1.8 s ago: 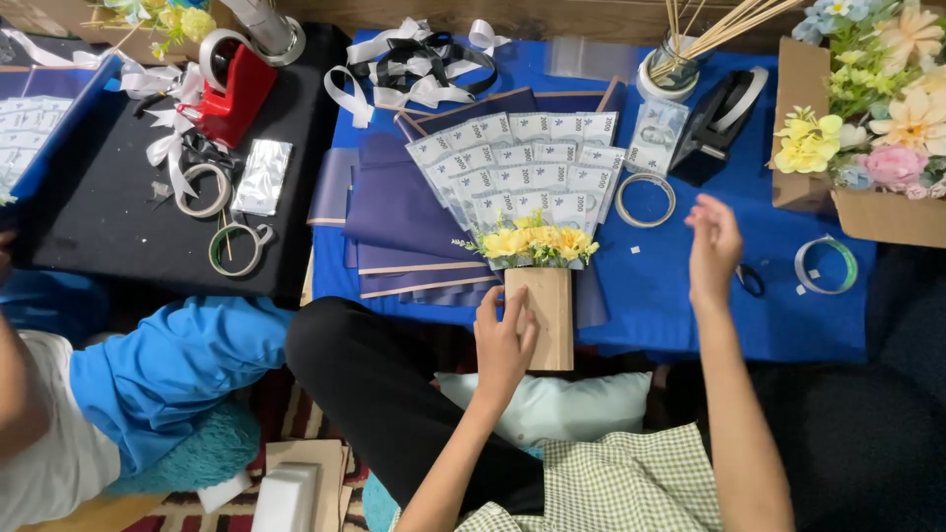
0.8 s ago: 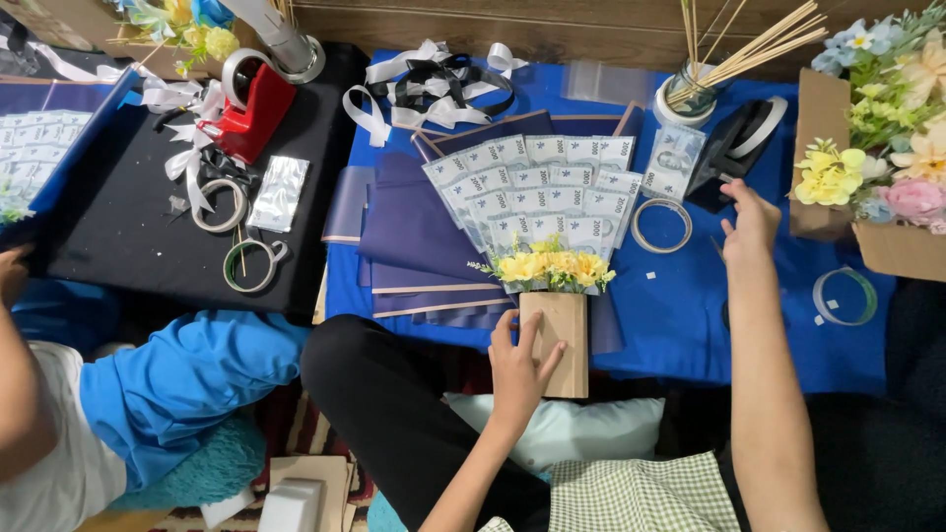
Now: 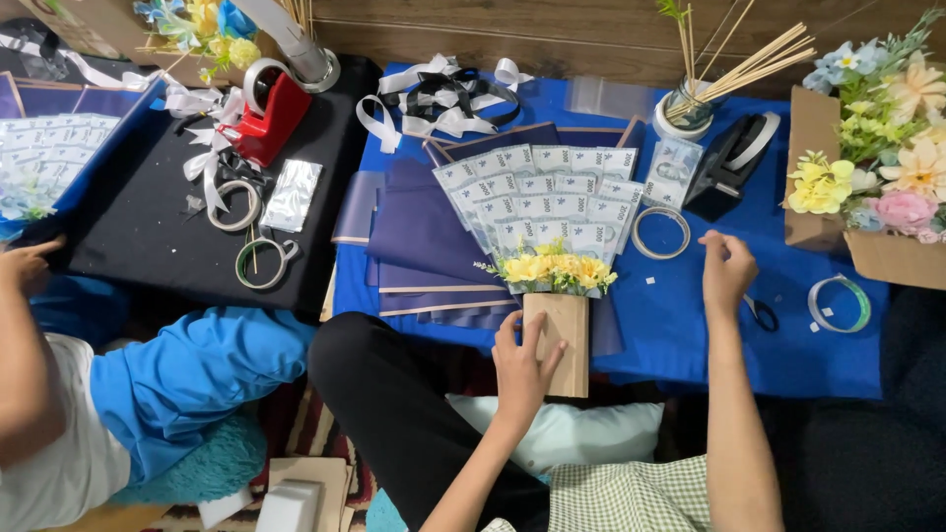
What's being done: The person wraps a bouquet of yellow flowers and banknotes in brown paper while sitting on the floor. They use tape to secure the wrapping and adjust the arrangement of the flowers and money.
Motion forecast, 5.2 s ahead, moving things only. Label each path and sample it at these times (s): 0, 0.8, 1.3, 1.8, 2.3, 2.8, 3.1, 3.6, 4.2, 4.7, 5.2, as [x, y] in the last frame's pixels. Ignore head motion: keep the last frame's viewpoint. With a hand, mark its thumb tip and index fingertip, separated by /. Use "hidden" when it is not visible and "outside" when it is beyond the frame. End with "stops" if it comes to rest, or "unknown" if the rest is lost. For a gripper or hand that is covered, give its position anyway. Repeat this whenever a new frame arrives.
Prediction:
left hand: [564, 342]/[542, 316] [562, 343]/[504, 301] [563, 343]/[491, 304] [556, 344]/[496, 303] [551, 351]/[501, 303] [554, 343]/[500, 301] [555, 344]/[503, 301] [556, 343]/[503, 300] [547, 334]/[510, 307] [539, 317]/[504, 271] [521, 320]/[501, 290]
right hand: [709, 236]/[702, 242] [539, 314]/[507, 287] [529, 314]/[498, 279] [520, 315]/[496, 275] [515, 321]/[493, 276] [527, 320]/[502, 278] [529, 318]/[502, 274] [531, 317]/[511, 267] [554, 316]/[537, 259] stops

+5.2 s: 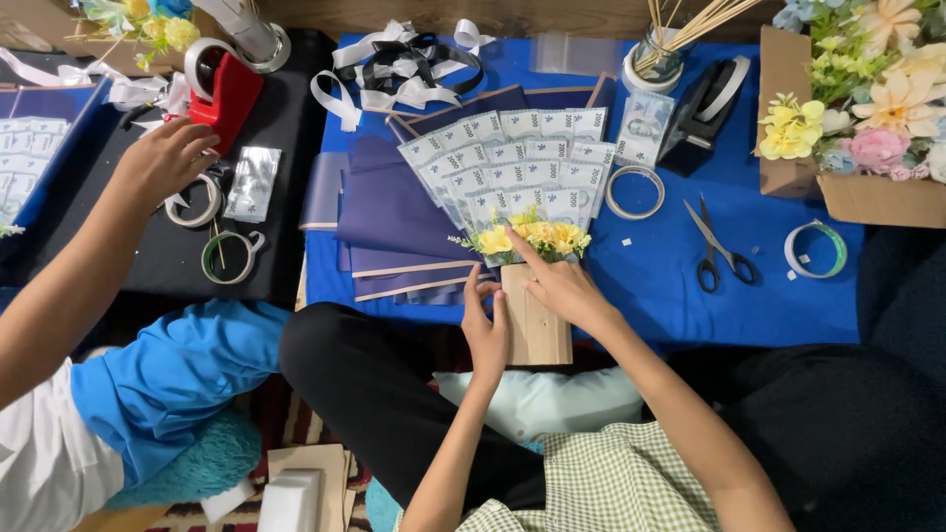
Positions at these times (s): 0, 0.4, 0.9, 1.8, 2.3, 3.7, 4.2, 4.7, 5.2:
left hand: [498, 293]/[476, 265] [521, 290]/[485, 258] [497, 283]/[470, 255] [493, 295]/[477, 269] [495, 295]/[493, 260] [574, 367]/[566, 300] [558, 349]/[560, 313] [543, 347]/[563, 322] [545, 347]/[565, 321]
right hand: [528, 288]/[505, 232] [526, 286]/[507, 228] [535, 282]/[513, 230] [560, 299]/[550, 272] [530, 307]/[514, 293] [577, 282]/[593, 273] [577, 278]/[595, 274] [581, 284]/[589, 282] [577, 292]/[581, 290]

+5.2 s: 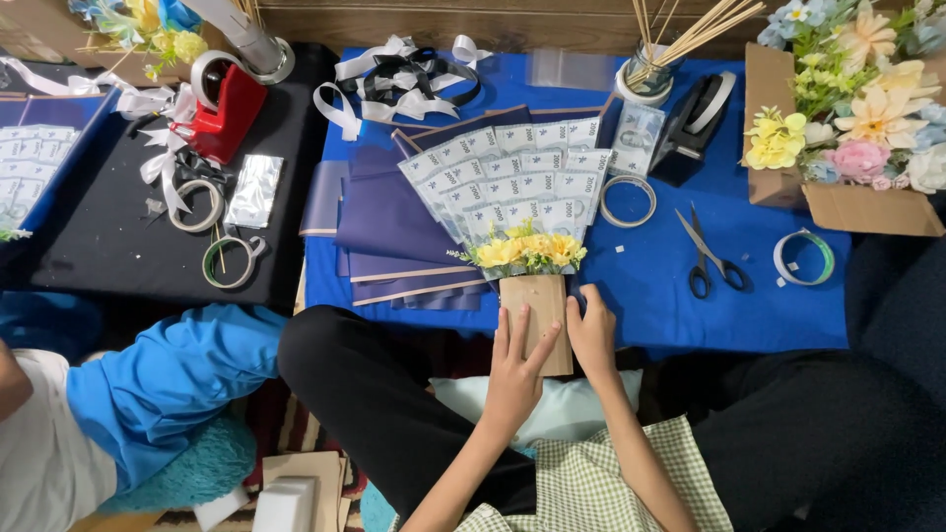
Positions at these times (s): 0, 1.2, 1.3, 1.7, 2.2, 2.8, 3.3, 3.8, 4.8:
banknote and yellow flower bouquet: [519, 229] [521, 230] [523, 230] [529, 208] [524, 213] [519, 215] stops
navy wrapping paper sheet: [508, 117] [515, 117] [516, 118] [537, 98] [542, 100] [546, 105] [547, 105] [549, 105] [534, 111]
left hand: [540, 351]/[560, 325] [566, 334]/[545, 302] [572, 334]/[546, 305] [579, 310]/[542, 280] [551, 307]/[534, 275] [544, 307]/[527, 276] [541, 306]/[528, 276] [548, 308]/[529, 277] [531, 345]/[528, 289]
right hand: [572, 297]/[576, 296] [583, 302]/[567, 294] [585, 301]/[568, 293] [591, 275]/[570, 272] [587, 281]/[562, 279] [571, 286]/[554, 280] [572, 284]/[552, 279] [566, 284]/[552, 276] [562, 286]/[561, 287]

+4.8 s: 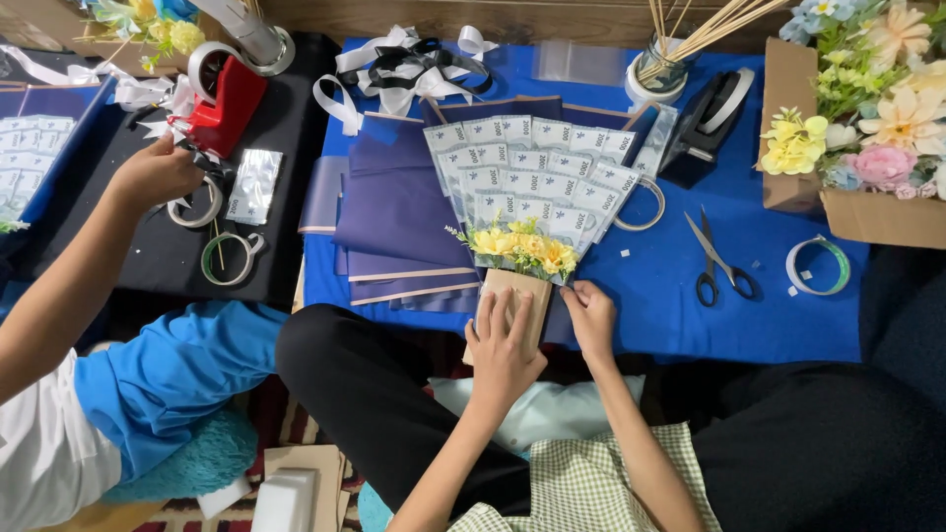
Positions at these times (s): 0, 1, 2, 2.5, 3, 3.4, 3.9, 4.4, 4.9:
left hand: [532, 351]/[529, 294] [566, 311]/[530, 288] [539, 301]/[529, 290] [540, 302]/[548, 298] [548, 313]/[549, 297] stops
right hand: [565, 289]/[565, 290] [589, 296]/[561, 293] [589, 294]/[555, 288] [592, 294]/[556, 289] [591, 292]/[554, 286] [590, 290]/[553, 288] [590, 290]/[553, 286] [591, 290]/[554, 286] [611, 286]/[573, 281]

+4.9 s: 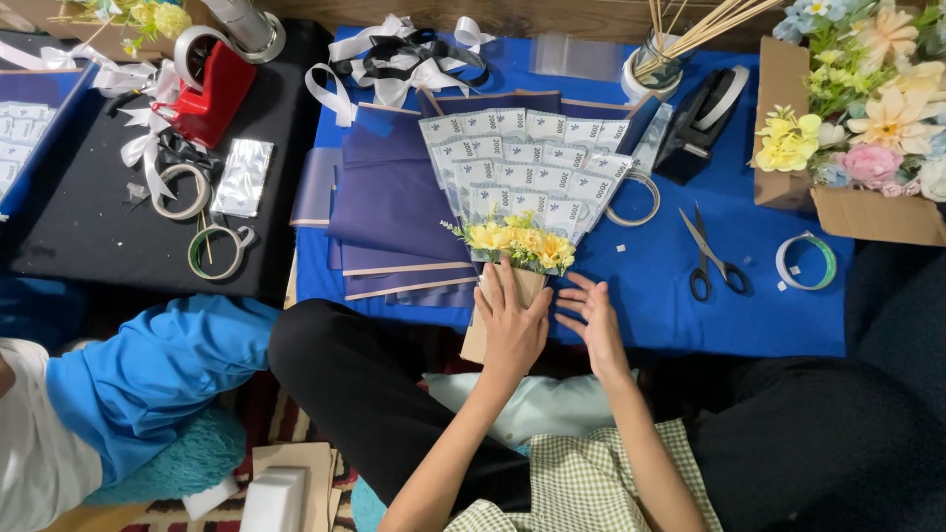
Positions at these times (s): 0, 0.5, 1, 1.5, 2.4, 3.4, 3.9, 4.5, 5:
right hand: [607, 280]/[569, 276] [721, 181]/[720, 168] [697, 129]/[693, 137] [682, 160]/[696, 161] [684, 170]/[687, 180] [573, 301]/[579, 253] [555, 307]/[571, 246] stops

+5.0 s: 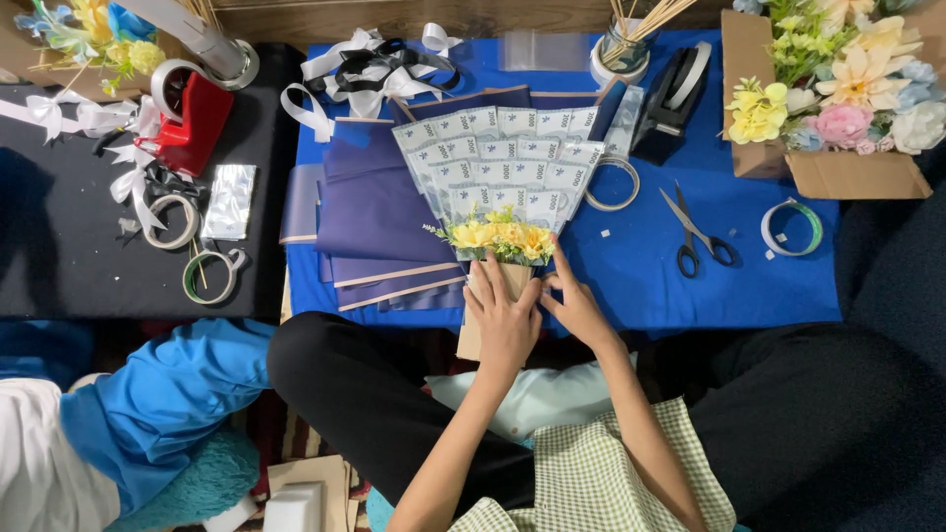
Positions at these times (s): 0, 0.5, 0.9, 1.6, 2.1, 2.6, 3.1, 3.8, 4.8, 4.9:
left hand: [533, 304]/[537, 283] [531, 303]/[537, 283] [530, 304]/[536, 282] [530, 304]/[535, 282] [530, 304]/[536, 283] [530, 305]/[534, 283] [532, 306]/[536, 282] [532, 304]/[535, 282] [530, 311]/[523, 264] [527, 312]/[523, 263]
right hand: [537, 296]/[548, 235] [544, 294]/[568, 234] [560, 300]/[586, 248] [548, 304]/[566, 251] [558, 302]/[576, 247] [556, 286]/[551, 283] [547, 286]/[544, 294] [542, 289]/[540, 296] [536, 284]/[530, 292] [533, 283]/[527, 291]

